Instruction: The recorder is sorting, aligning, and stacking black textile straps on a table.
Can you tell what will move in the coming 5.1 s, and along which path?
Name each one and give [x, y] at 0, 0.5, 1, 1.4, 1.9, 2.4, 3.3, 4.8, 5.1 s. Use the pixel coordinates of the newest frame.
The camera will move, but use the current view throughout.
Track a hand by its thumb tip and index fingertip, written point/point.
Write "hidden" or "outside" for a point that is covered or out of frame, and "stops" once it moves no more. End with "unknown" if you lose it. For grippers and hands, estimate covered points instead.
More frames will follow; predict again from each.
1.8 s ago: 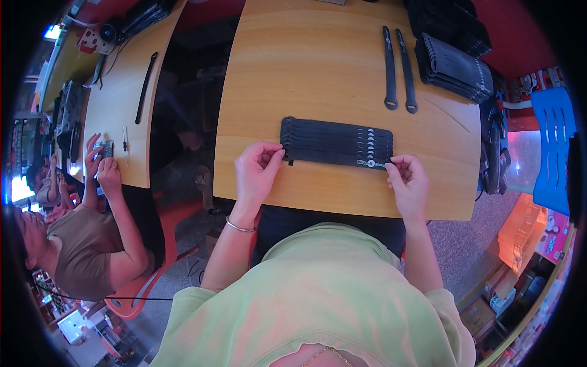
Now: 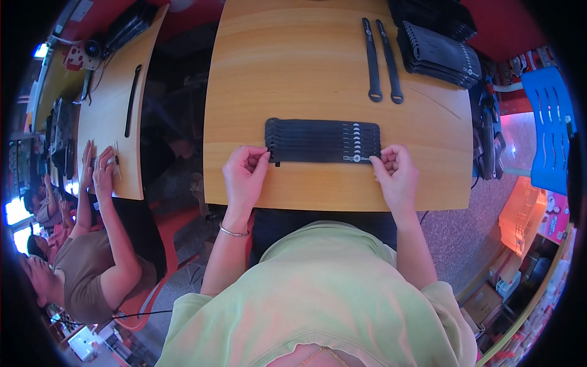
black strap with white logo: [372, 61] [372, 61] [372, 61] [372, 61] [372, 61] [372, 61] [372, 61] [347, 63] [364, 152]
left hand: [269, 153]/[267, 151] [269, 153]/[267, 151] [269, 154]/[267, 151] [270, 153]/[267, 152] [269, 153]/[267, 152] [269, 153]/[267, 151] [268, 152]/[263, 147] [335, 176]/[336, 145] [313, 173]/[304, 143]

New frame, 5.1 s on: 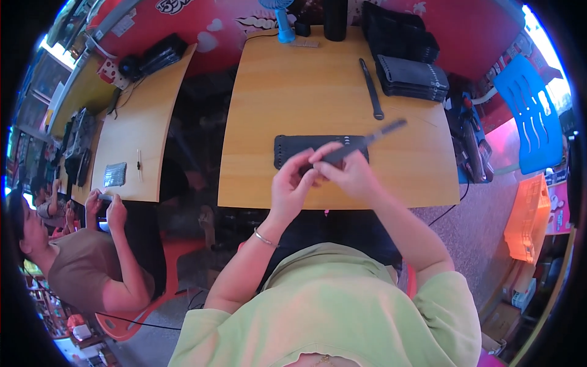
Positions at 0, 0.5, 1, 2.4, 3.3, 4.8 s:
black strap with white logo: [353, 147] [330, 180] [323, 170] stops
left hand: [315, 170]/[308, 147] [291, 190]/[295, 181] [279, 173]/[279, 164] [280, 168]/[279, 166] stops
right hand: [321, 160]/[317, 154] [373, 176]/[371, 168] [375, 171]/[376, 166] [372, 168]/[377, 159] [370, 167]/[378, 156] [368, 166]/[374, 164]

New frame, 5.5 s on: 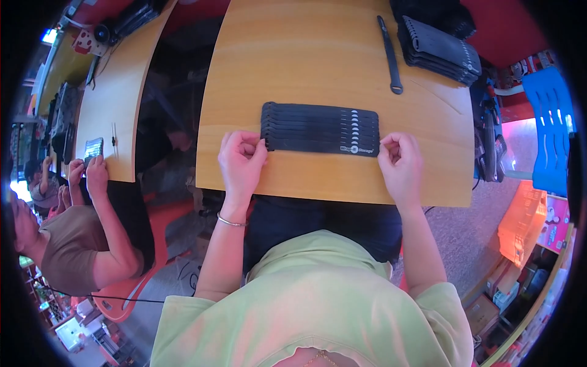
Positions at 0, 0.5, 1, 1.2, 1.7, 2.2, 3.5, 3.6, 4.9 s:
black strap with white logo: [391, 55] [390, 50] [338, 85] [339, 146] [319, 154] stops
left hand: [264, 139]/[260, 136] [256, 137]/[252, 132] [270, 144]/[266, 132] [283, 160]/[282, 145] [269, 146]/[274, 138] [266, 149]/[271, 141] [265, 145]/[262, 141] stops
right hand: [384, 145]/[389, 140] [389, 69]/[395, 62] [339, 106]/[336, 96] [298, 153]/[300, 146] [378, 161]/[378, 152] [381, 156]/[376, 146] [379, 160]/[386, 156] stops

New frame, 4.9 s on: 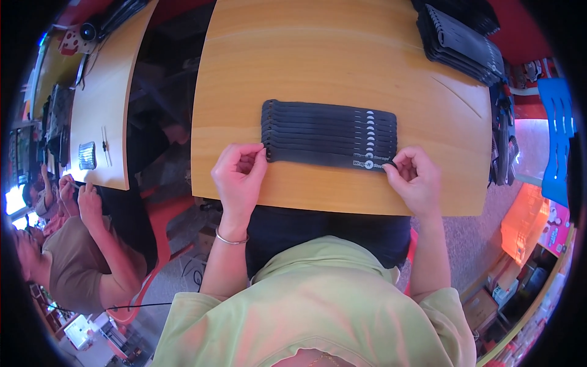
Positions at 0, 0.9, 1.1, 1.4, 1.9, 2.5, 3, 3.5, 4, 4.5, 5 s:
left hand: [264, 150]/[263, 146] [264, 150]/[262, 147] [265, 150]/[262, 147] [264, 151]/[261, 148] [263, 150]/[260, 147] [263, 150]/[261, 148] [263, 151]/[262, 147] [259, 146]/[258, 139] [320, 134]/[312, 93] [322, 120]/[319, 82] [317, 136]/[312, 96]
right hand: [389, 164]/[399, 159] [388, 161]/[401, 155] [388, 161]/[401, 155] [388, 161]/[400, 155] [388, 161]/[400, 153] [387, 161]/[400, 151] [388, 161]/[403, 150] [397, 155]/[406, 143] [315, 141]/[327, 90] [305, 122]/[322, 75] [335, 134]/[345, 90]

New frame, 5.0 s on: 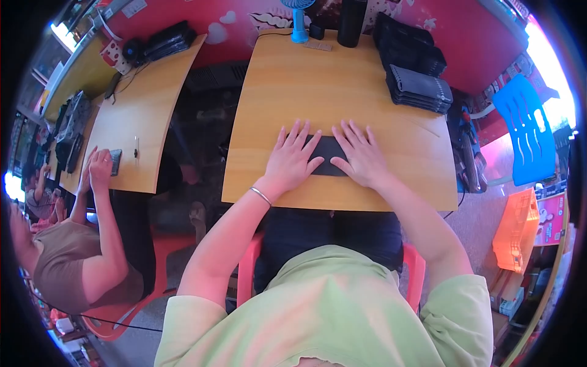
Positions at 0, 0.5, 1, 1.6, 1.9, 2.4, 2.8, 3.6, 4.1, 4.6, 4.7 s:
small brown rectangular block: [318, 46] [318, 46] [317, 47] [330, 134] [322, 150] [322, 151] [322, 152] [320, 147] stops
left hand: [324, 156]/[320, 129] [325, 160]/[322, 131] [329, 163]/[328, 132] [330, 167]/[306, 120] [332, 172]/[311, 122] [312, 143]/[309, 117] [312, 143]/[311, 119] [308, 150]/[305, 127] [304, 148]/[303, 125] [289, 139]/[286, 118] [286, 135]/[284, 118]
right hand: [336, 155]/[341, 126] [338, 130]/[339, 106] [316, 52]/[317, 46] [332, 141]/[332, 126] [332, 156]/[334, 134] [332, 165]/[331, 133] [334, 170]/[330, 135] stops

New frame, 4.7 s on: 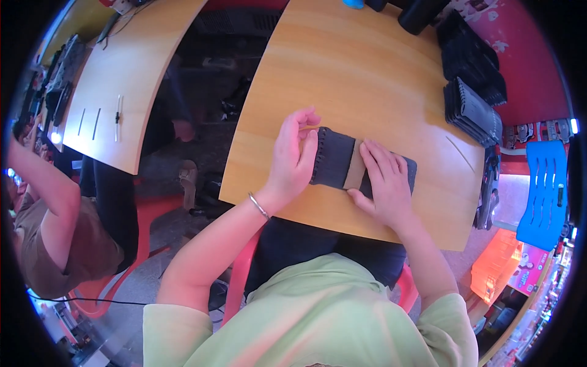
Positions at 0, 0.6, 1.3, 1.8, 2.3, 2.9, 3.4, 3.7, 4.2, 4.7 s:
small brown rectangular block: [355, 165] [299, 159] [299, 154] [298, 156] [298, 157] [298, 157] [297, 156] [297, 156] [296, 155] [294, 136]
left hand: [315, 132]/[316, 107] [302, 181]/[306, 149] [304, 177]/[306, 148] unknown
right hand: [358, 189]/[369, 144] [331, 173]/[335, 140] [331, 173]/[332, 147] stops

